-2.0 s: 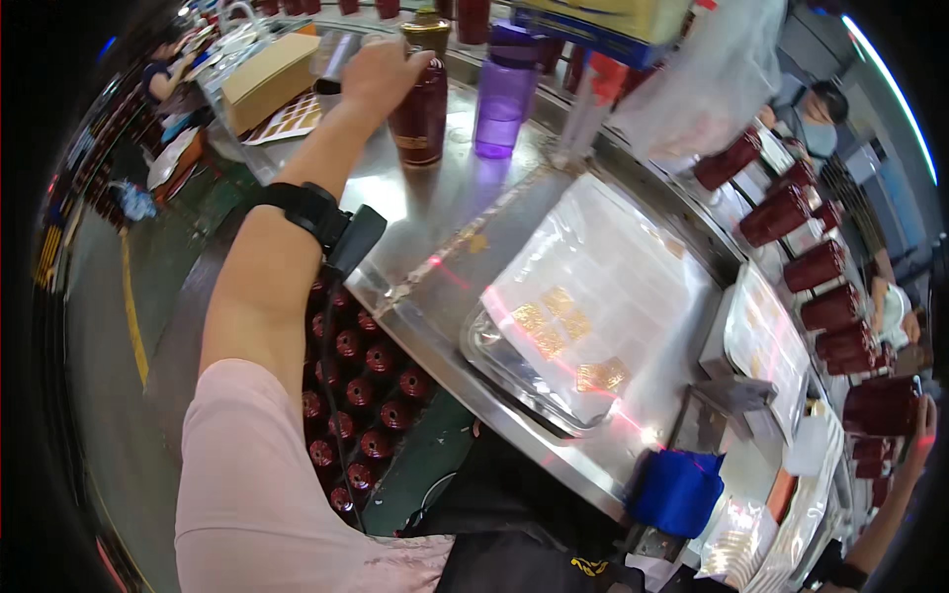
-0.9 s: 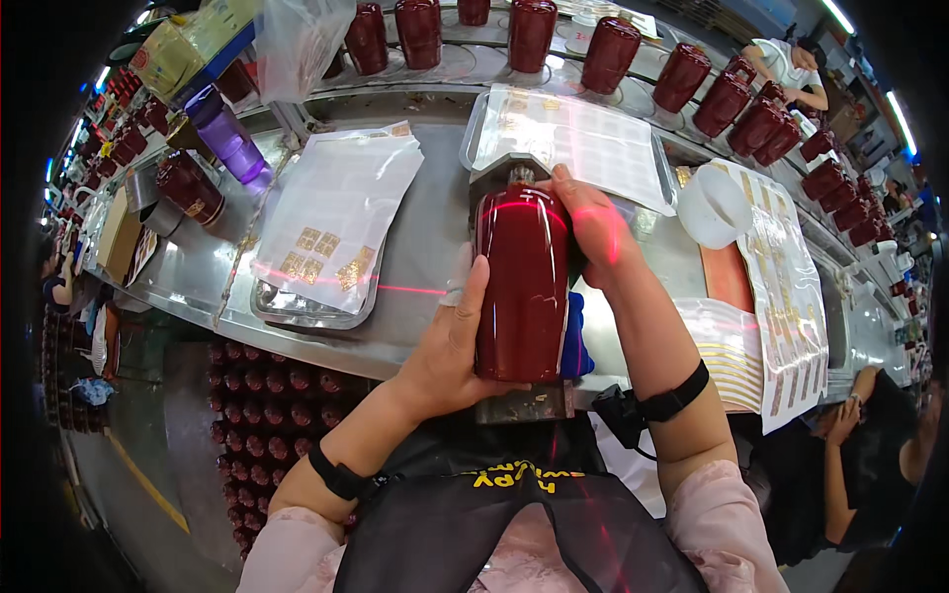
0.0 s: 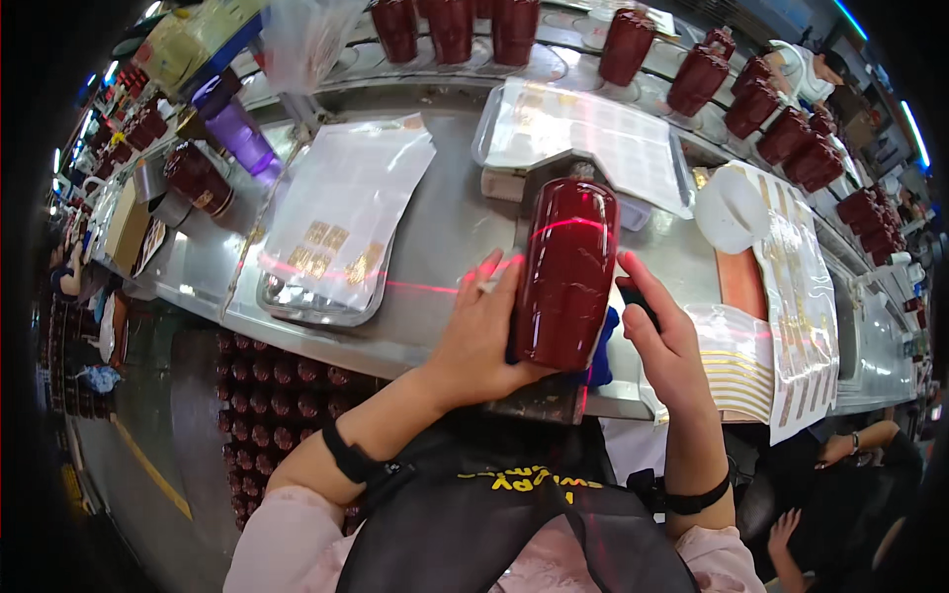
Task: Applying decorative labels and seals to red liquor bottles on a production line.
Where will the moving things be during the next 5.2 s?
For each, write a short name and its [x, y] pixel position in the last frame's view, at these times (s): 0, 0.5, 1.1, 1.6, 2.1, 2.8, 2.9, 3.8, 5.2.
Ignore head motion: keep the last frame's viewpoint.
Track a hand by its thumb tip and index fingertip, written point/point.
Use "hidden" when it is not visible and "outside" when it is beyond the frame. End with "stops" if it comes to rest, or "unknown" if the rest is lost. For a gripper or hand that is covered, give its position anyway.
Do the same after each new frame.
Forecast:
gold Chinese character decal: hidden hidden hidden hidden hidden [671, 212] [635, 245] [574, 242] [574, 244]
green plastic scraper: [636, 304] hidden hidden hidden hidden hidden hidden [626, 220] [626, 221]
left hand: [554, 366]/[520, 257] [326, 250]/[328, 236] [362, 242]/[364, 195] [468, 202]/[508, 170] [469, 204]/[510, 167] [547, 376]/[519, 249] [548, 374]/[518, 249] [569, 268]/[526, 197] [575, 271]/[523, 194]
right hand: [626, 311]/[625, 255] [627, 322]/[623, 283] [617, 161]/[576, 149] [677, 170]/[656, 160] [669, 153]/[683, 155] [709, 194]/[721, 198] [662, 209]/[679, 209] [587, 218]/[603, 213] [589, 217]/[606, 215]

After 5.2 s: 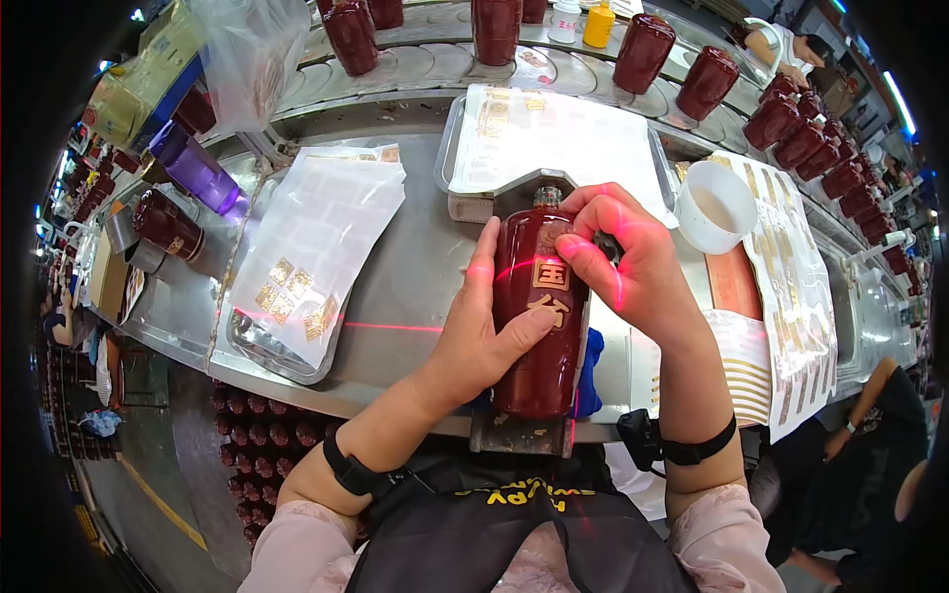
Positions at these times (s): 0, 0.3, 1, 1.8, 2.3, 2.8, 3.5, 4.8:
green plastic scraper: [607, 248] hidden hidden hidden [626, 285] [612, 281] hidden [619, 298]
left hand: [553, 311]/[493, 222] [553, 312]/[493, 223] [529, 245]/[515, 208] [537, 236]/[528, 211] [547, 236]/[533, 208] [549, 243]/[531, 207] [538, 239]/[534, 207] [550, 236]/[533, 210]

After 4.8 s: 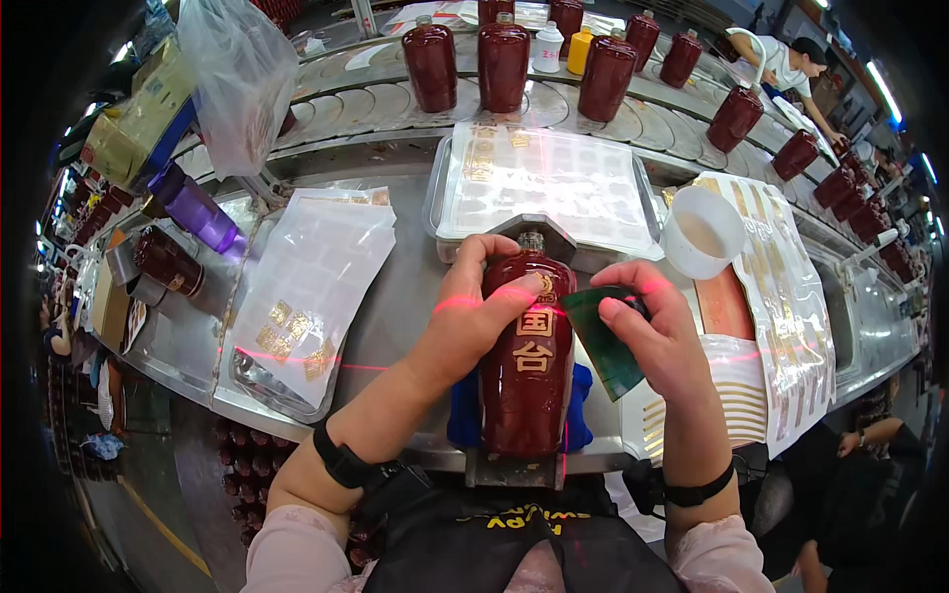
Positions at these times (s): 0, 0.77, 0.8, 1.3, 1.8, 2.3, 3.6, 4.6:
green plastic scraper: [605, 337] [612, 329] [612, 329] [616, 324] [529, 347] [604, 343] [580, 356] [560, 306]
left hand: [534, 281]/[519, 253] [522, 283]/[516, 247] [519, 281]/[512, 243] [527, 369]/[550, 298] [480, 357]/[476, 280] [527, 395]/[557, 303] [516, 420]/[547, 349] [502, 331]/[501, 262]
right hand: [606, 306]/[600, 281] [595, 332]/[554, 284] [595, 332]/[555, 283] [626, 314]/[638, 276] [558, 356]/[541, 333] [617, 328]/[616, 313] [593, 330]/[581, 327] [560, 327]/[566, 310]

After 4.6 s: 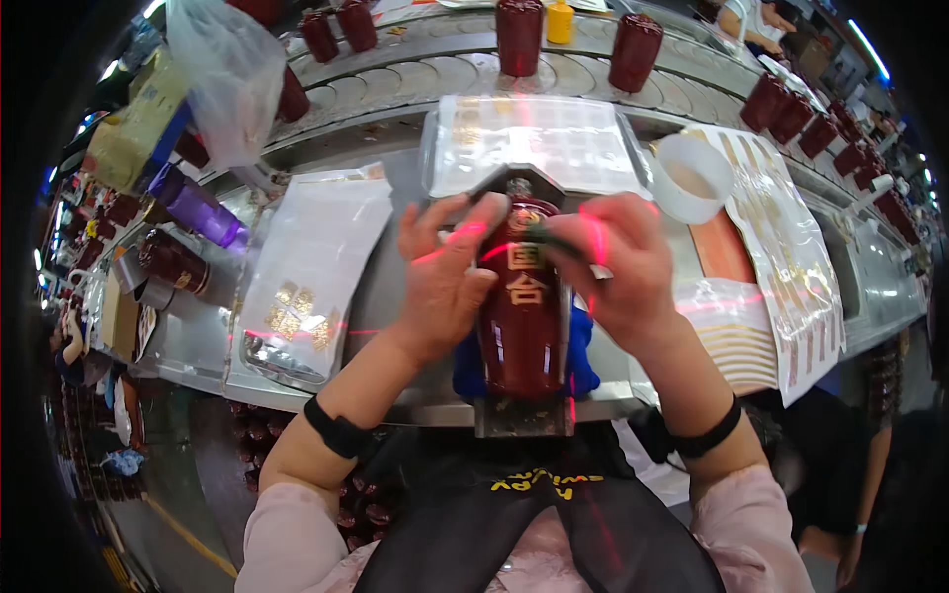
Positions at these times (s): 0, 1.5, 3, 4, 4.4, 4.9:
red liquor bottle: [523, 294] [458, 299] [486, 307] [524, 294] stops
gold Chinese character decal: [525, 256] [421, 267] [455, 282] [531, 257] stops
gold band decal with green seal: hidden hidden hidden [571, 311] [536, 328] [537, 324]
left hand: [498, 274]/[491, 211] [450, 398]/[398, 298] [485, 402]/[428, 305] [520, 354]/[529, 339] [491, 328]/[483, 339] [498, 320]/[482, 328]
right hand: [551, 261]/[554, 243] [831, 328]/[835, 330] [787, 229]/[790, 226] [658, 294]/[686, 279] [608, 319]/[620, 323] [602, 319]/[613, 325]

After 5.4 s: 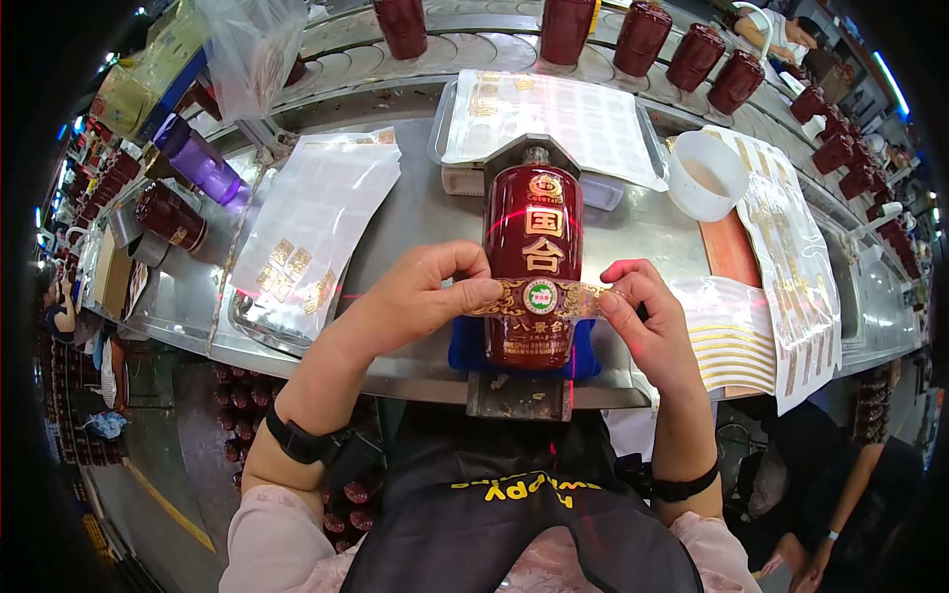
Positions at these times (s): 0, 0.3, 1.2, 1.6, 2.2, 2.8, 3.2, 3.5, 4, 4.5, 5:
red liquor bottle: [532, 264] [532, 264] [530, 263] [531, 265] [533, 264] [533, 263] [533, 262] [536, 262] [539, 262] [549, 260] [556, 258]
gold Chinese character decal: [544, 222] [544, 222] [543, 223] [545, 223] [545, 222] [570, 226] [572, 225] [572, 226] [576, 225] [585, 222] [590, 223]
green plastic scraper: hidden hidden hidden [633, 308] [560, 367] hidden hidden hidden hidden hidden hidden
left hand: [501, 290]/[481, 298] [496, 291]/[475, 295] [521, 323]/[482, 243] [514, 307]/[483, 241] [515, 319]/[483, 241] [494, 309]/[472, 233] [497, 283]/[491, 235] [476, 273]/[485, 236] [501, 320]/[463, 233] [497, 276]/[493, 238] [518, 321]/[502, 252]
right hand: [602, 302]/[612, 309] [615, 294]/[610, 282] [575, 345]/[566, 292] [595, 321]/[599, 263] [584, 393]/[576, 371] [586, 356]/[572, 304] [575, 363]/[562, 306] [577, 362]/[563, 306] [574, 369]/[578, 296] stops

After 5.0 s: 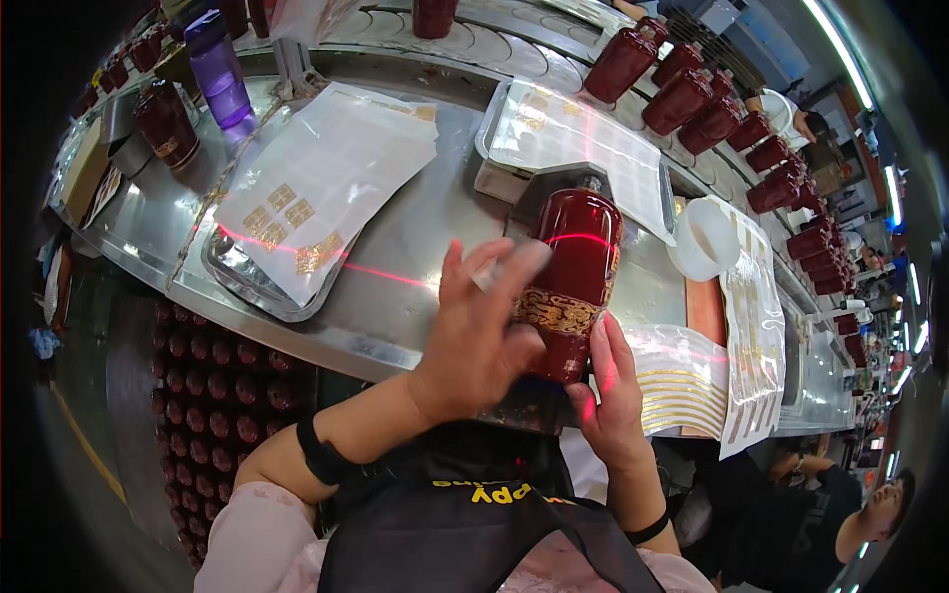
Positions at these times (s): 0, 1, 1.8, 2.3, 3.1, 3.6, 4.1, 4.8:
gold Chinese character decal: [614, 259] [581, 255] [546, 244] [541, 232] stops
green plastic scraper: hidden hidden hidden [598, 362] [614, 346] [602, 353] [638, 346] [622, 340]
left hand: [549, 335]/[540, 265] [539, 373]/[518, 274] [533, 375]/[534, 278] [531, 382]/[536, 271] [533, 382]/[539, 271] [534, 381]/[538, 284] [531, 375]/[543, 286] [533, 376]/[553, 296]
right hand: [564, 385]/[588, 324] [566, 374]/[587, 325] [567, 379]/[600, 331] [610, 341]/[610, 333] [597, 331]/[599, 316] [610, 337]/[602, 301] [612, 326]/[616, 323] [596, 326]/[600, 324]

